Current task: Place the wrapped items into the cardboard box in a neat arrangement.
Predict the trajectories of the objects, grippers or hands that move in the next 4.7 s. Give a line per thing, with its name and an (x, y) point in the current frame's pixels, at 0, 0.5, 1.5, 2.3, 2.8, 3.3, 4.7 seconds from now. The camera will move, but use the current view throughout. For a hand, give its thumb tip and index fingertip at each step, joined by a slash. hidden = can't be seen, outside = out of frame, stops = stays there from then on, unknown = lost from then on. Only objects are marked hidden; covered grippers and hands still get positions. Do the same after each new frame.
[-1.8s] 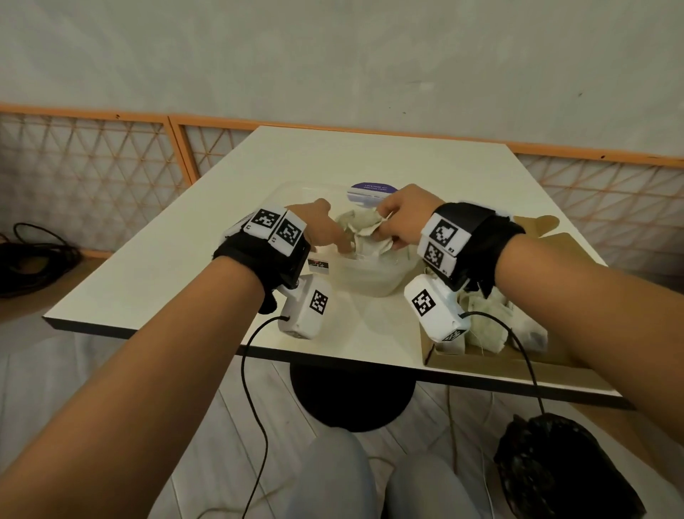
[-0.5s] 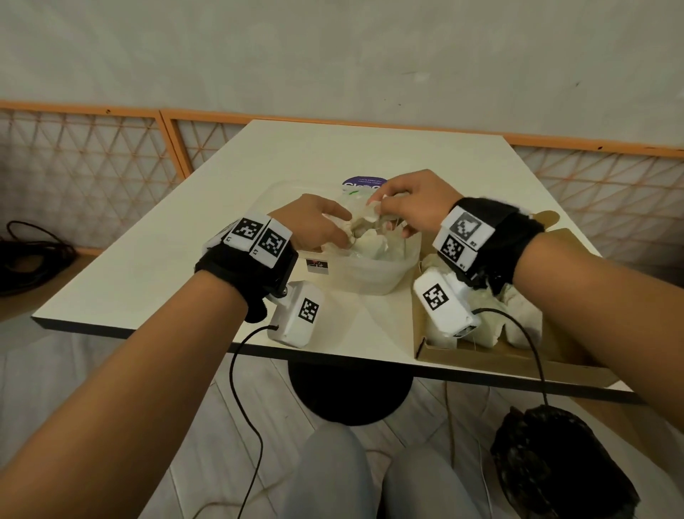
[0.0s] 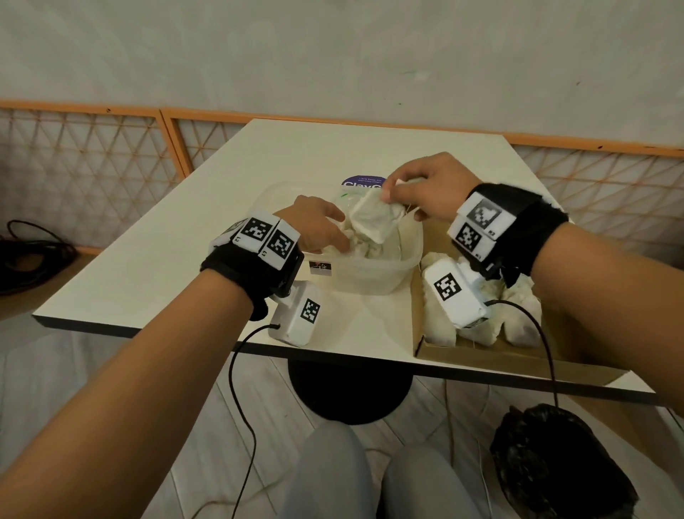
bunch of white tea bags: (374, 216) (376, 170) (508, 244) (462, 284) (466, 287) (464, 268) (457, 274)
white tea bag: hidden hidden hidden (554, 281) (521, 272) (529, 258) (559, 302)
left hand: (352, 244)/(347, 217) (316, 150)/(329, 157) (500, 238)/(522, 244) (481, 253)/(492, 262) (506, 278)/(501, 274) (511, 260)/(505, 258) (490, 264)/(489, 261)
right hand: (381, 196)/(380, 195) (386, 156)/(392, 152) (561, 210)/(548, 223) (562, 282)/(556, 278) (547, 288)/(539, 279) (559, 255)/(556, 255) (567, 288)/(566, 280)

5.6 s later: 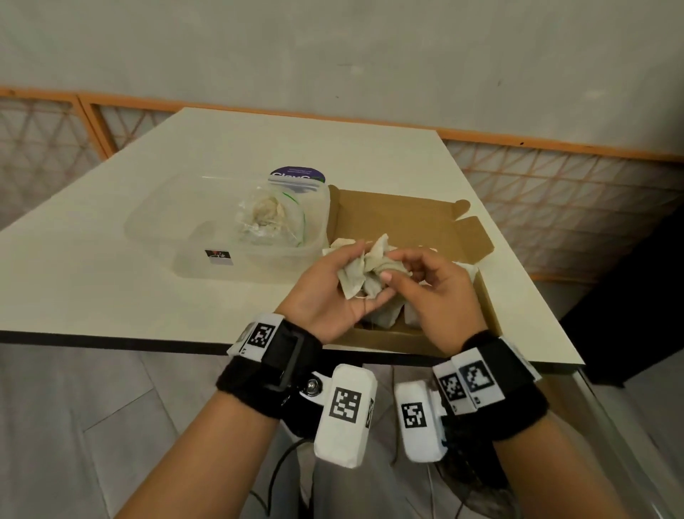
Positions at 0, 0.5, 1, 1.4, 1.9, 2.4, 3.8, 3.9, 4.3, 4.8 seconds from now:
bunch of white tea bags: (366, 271) (359, 263) (354, 260) (354, 260) (353, 257) (346, 257) (356, 259) (360, 264) (351, 258) (347, 247)
white tea bag: hidden (403, 258) (399, 264) (411, 270) (415, 252) (401, 273) hidden hidden hidden (465, 300)
white tea bag: hidden hidden hidden hidden hidden hidden hidden hidden (383, 242) (397, 239)
left hand: (363, 246)/(391, 247) (388, 244)/(396, 246) (381, 243)/(382, 239) (386, 241)/(387, 251) (385, 246)/(381, 250) (352, 230)/(364, 235) (355, 229)/(382, 236) (359, 233)/(387, 240) (379, 223)/(386, 236) (395, 229)/(386, 228)
right hand: (383, 275)/(387, 256) (410, 250)/(406, 253) (396, 263)/(404, 257) (409, 252)/(416, 249) (428, 244)/(435, 249) (410, 258)/(421, 260) (355, 255)/(368, 241) (361, 257)/(372, 245) (394, 242)/(397, 234) (397, 243)/(398, 238)

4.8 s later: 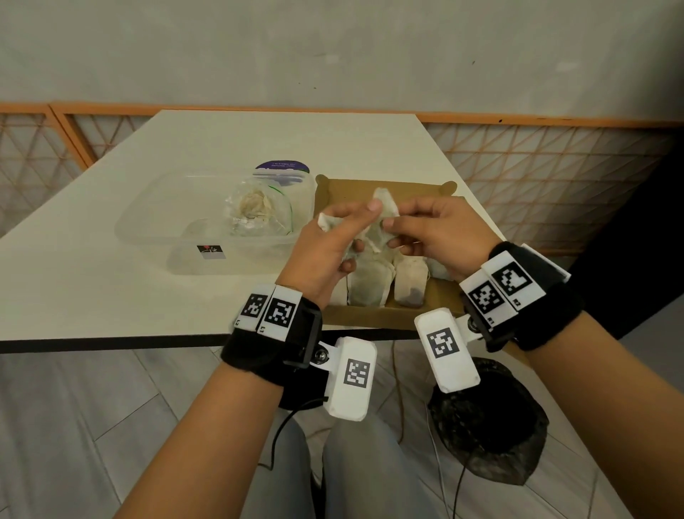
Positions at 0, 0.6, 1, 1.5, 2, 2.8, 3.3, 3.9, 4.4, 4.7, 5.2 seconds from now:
bunch of white tea bags: (333, 230) (351, 242) (321, 234) (318, 234) (338, 244) hidden hidden hidden hidden hidden hidden
white tea bag: (379, 217) (422, 231) (399, 274) (370, 283) (373, 291) stops
white tea bag: hidden hidden hidden hidden hidden (364, 234) (377, 238) (378, 232) (382, 233) (443, 242) (445, 269)
left hand: (378, 208)/(370, 209) (389, 244)/(389, 246) (352, 220)/(354, 219) (347, 218)/(352, 219) (321, 204)/(361, 211) (374, 239)/(377, 236) (363, 227)/(371, 238) (359, 220)/(371, 234) (372, 221)/(385, 227) (362, 227)/(368, 230) (363, 229)/(371, 234)
right hand: (381, 222)/(381, 218) (413, 215)/(414, 212) (397, 259)/(393, 256) (370, 263)/(369, 252) (357, 241)/(351, 223) (364, 222)/(359, 215) (370, 212)/(376, 207) (379, 206)/(382, 207) (385, 231)/(385, 213) (450, 234)/(452, 225) (445, 255)/(443, 251)

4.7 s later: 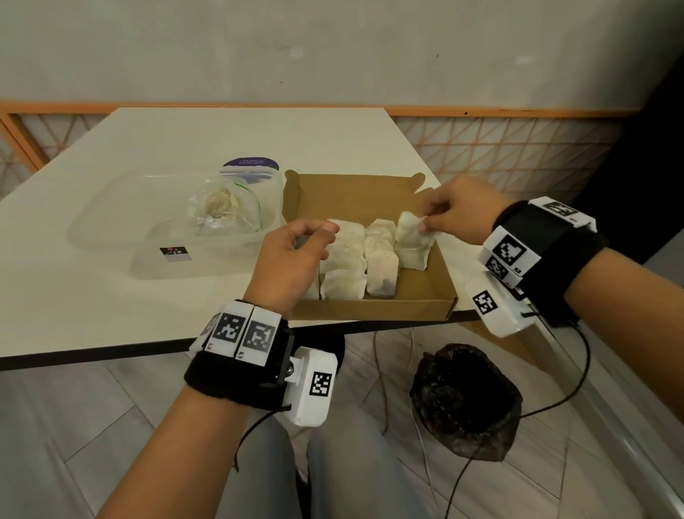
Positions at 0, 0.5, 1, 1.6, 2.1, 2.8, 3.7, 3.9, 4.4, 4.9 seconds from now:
white tea bag: (413, 232) (416, 259) hidden hidden hidden hidden (416, 261) (416, 261) hidden hidden
white tea bag: hidden hidden (332, 241) (357, 239) (362, 227) (366, 233) (375, 232) (415, 228) (415, 258) (415, 258)
left hand: (330, 221)/(338, 224) (332, 223)/(340, 227) (332, 232)/(342, 197) (355, 227)/(355, 227) (358, 223)/(347, 227) (365, 222)/(372, 223) (363, 219)/(370, 222) (318, 221)/(320, 208) (287, 276)/(296, 239) (288, 280)/(298, 242)
right hand: (418, 224)/(420, 216) (415, 245)/(413, 242) (348, 238)/(350, 242) (372, 224)/(375, 228) (375, 230)/(379, 223) (387, 220)/(381, 213) (376, 225)/(375, 220) (422, 221)/(423, 221) (421, 258)/(422, 250) (426, 235)/(424, 228)

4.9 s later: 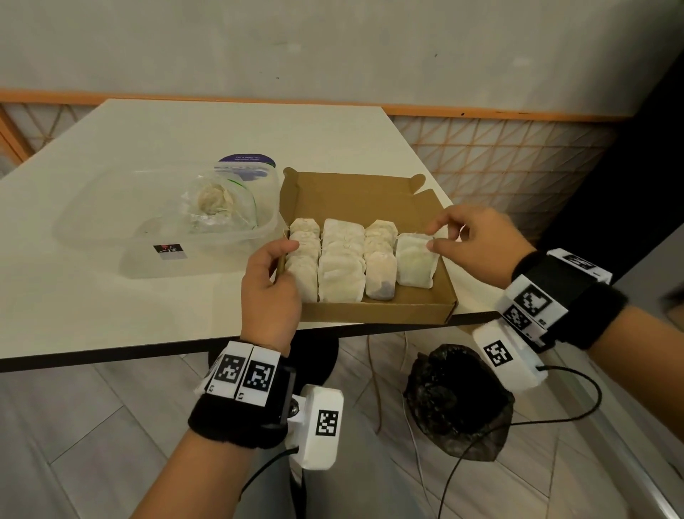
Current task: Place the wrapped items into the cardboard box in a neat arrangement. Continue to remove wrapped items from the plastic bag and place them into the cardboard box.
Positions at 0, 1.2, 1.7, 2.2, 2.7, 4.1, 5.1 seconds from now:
clear plastic zip bag: (221, 202) (221, 202) (221, 202) (221, 202) (224, 202) (165, 200) (174, 208)
bunch of tea bags with strings: hidden hidden hidden hidden hidden (155, 201) (179, 197)
clear plastic tub: (173, 220) (173, 220) (173, 220) (173, 220) (173, 220) (162, 251) (150, 240)
left hand: (286, 282)/(297, 243) (302, 244)/(298, 233) (313, 227)/(325, 228) (255, 243)/(281, 250) (202, 178)/(210, 174) (121, 139)/(128, 176) (147, 181)/(170, 185)
right hand: (427, 238)/(426, 231) (433, 266)/(438, 241) (437, 269)/(440, 240) (431, 266)/(430, 238) (433, 266)/(431, 239) (209, 170)/(190, 162) (130, 169)/(160, 158)

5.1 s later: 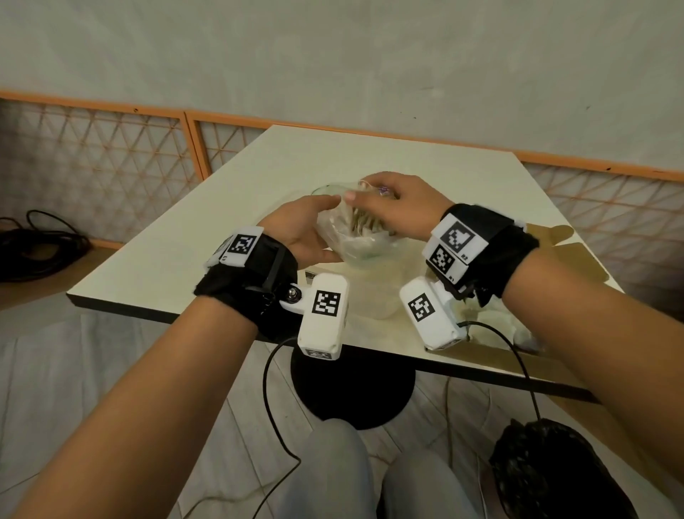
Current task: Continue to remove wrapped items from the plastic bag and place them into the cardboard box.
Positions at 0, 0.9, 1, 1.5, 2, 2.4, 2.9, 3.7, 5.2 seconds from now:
clear plastic zip bag: (353, 227) (338, 243) stops
bunch of tea bags with strings: (363, 219) (390, 187) (399, 184) (482, 274) (511, 284) (514, 284) (527, 295) (514, 300) (489, 274)
tea bag with dark filling: hidden hidden hidden hidden hidden hidden (550, 308) (554, 305) (530, 330)
left hand: (339, 202)/(348, 207) (304, 176)/(282, 157) (315, 182)/(308, 172) (471, 217)/(531, 236) (517, 256)/(532, 263) (511, 252)/(525, 254) (549, 281)/(554, 277) (553, 290)/(548, 279) (502, 250)/(503, 246)
right hand: (342, 193)/(353, 185) (396, 164)/(394, 157) (409, 163)/(406, 154) (487, 253)/(474, 241) (522, 283)/(526, 236) (544, 293)/(553, 270) (565, 283)/(571, 281) (561, 286)/(568, 280) (543, 326)/(548, 314)

